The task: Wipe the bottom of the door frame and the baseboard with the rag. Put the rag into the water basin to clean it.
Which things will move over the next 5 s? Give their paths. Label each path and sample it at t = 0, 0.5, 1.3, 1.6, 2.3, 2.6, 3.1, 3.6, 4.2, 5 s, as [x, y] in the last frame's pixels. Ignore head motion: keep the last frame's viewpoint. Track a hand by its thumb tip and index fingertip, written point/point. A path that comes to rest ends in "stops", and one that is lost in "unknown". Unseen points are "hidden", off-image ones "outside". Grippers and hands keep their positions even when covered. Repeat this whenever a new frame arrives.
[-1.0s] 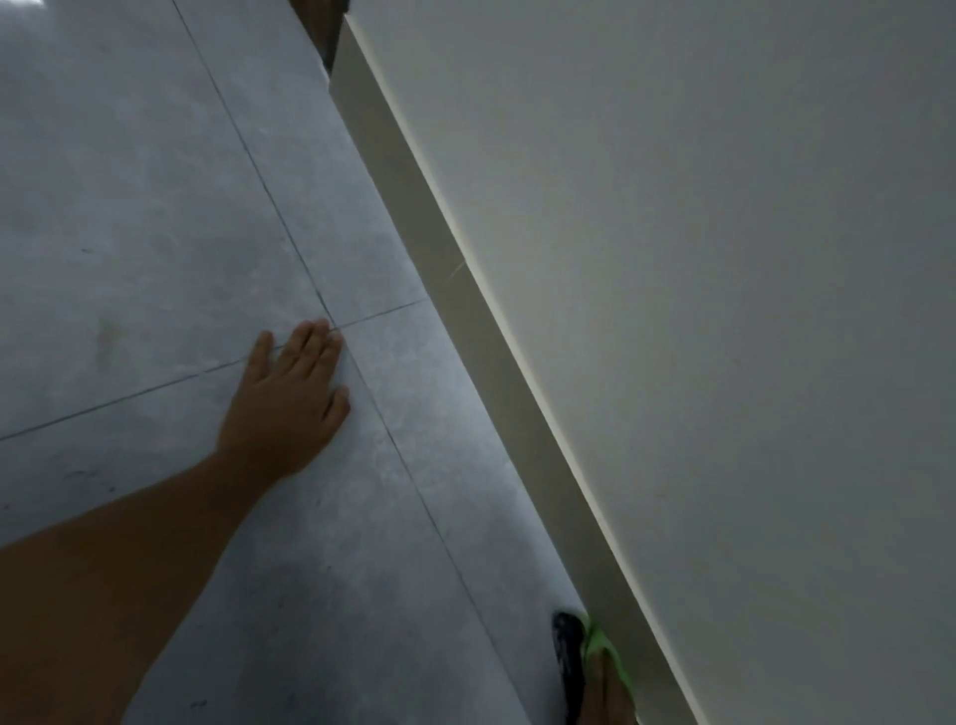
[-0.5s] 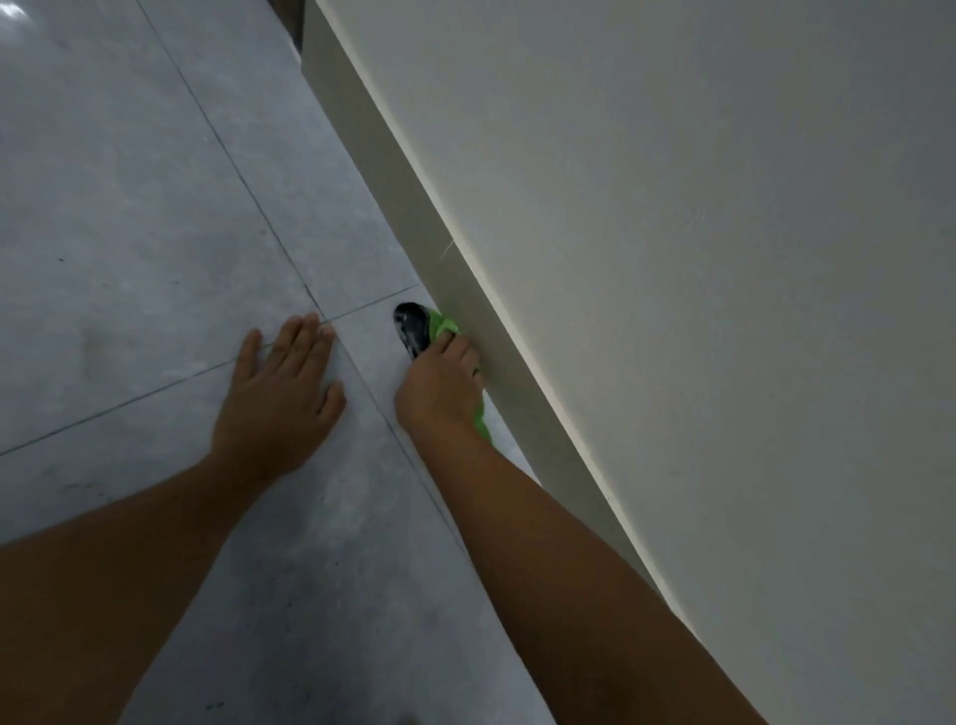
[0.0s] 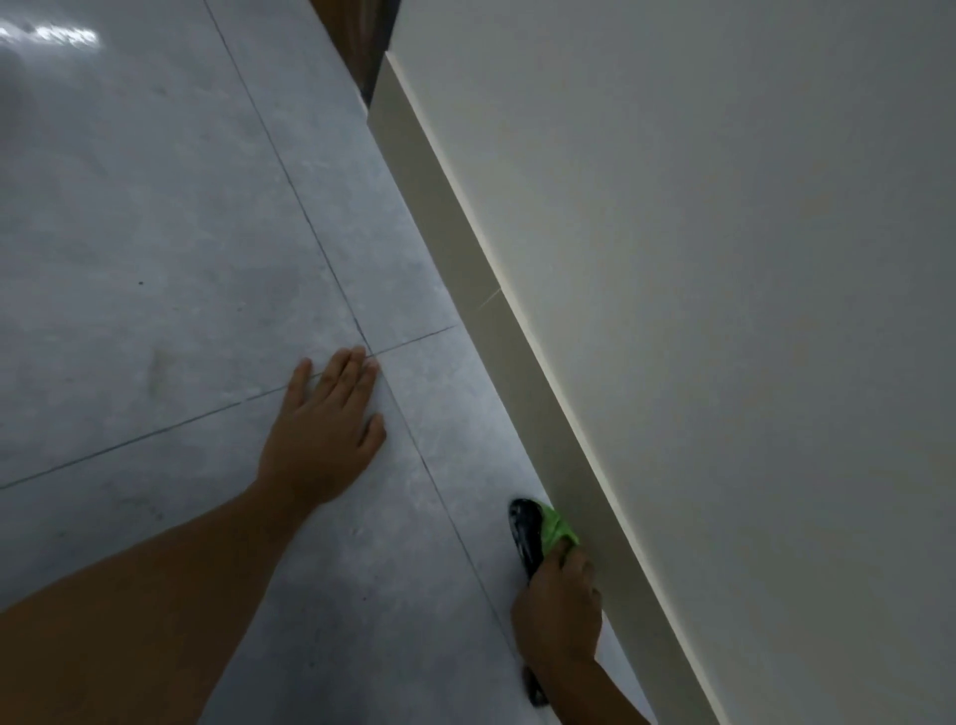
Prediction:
green and black rag: [544, 535] [458, 378] [488, 418] [496, 404] [551, 558] [481, 437] [413, 268] hidden outside hidden
left hand: [376, 416]/[360, 366] [379, 419]/[364, 367] [369, 412]/[354, 363] [363, 402]/[350, 356] [384, 483]/[365, 435] [387, 469]/[366, 398] outside unknown
right hand: [541, 589]/[563, 547] [466, 408]/[484, 375] [520, 468]/[508, 414] [521, 436]/[512, 389] [577, 603]/[573, 557] [514, 490]/[513, 475] [454, 253]/[418, 171] unknown

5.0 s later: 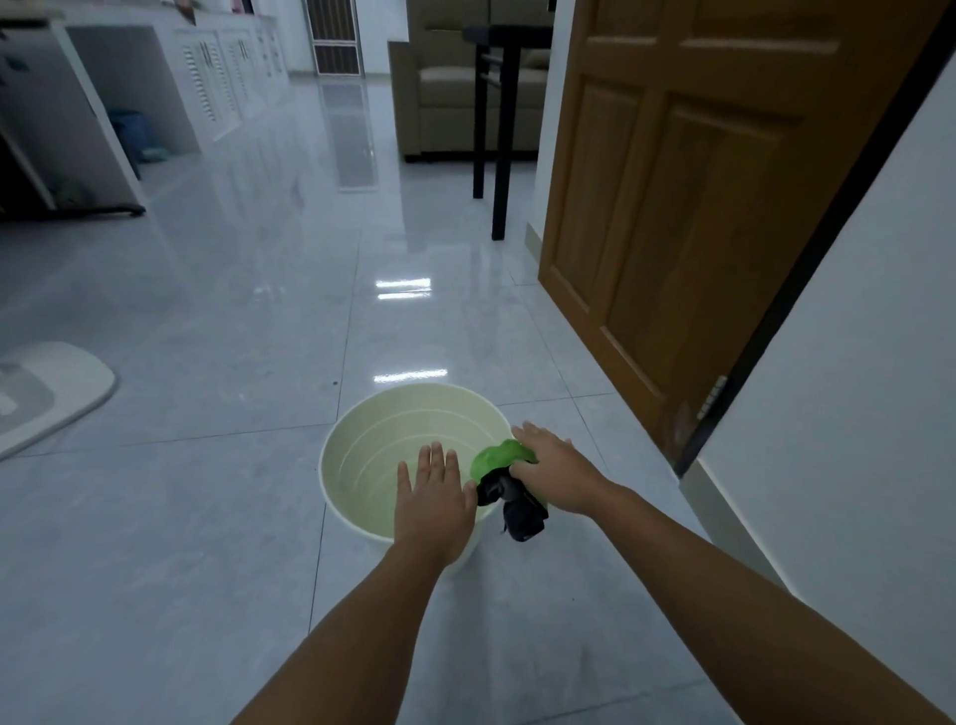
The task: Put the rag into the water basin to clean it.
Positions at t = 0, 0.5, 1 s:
right hand: [516, 463]/[512, 425] [534, 458]/[526, 446] [514, 473]/[504, 452]

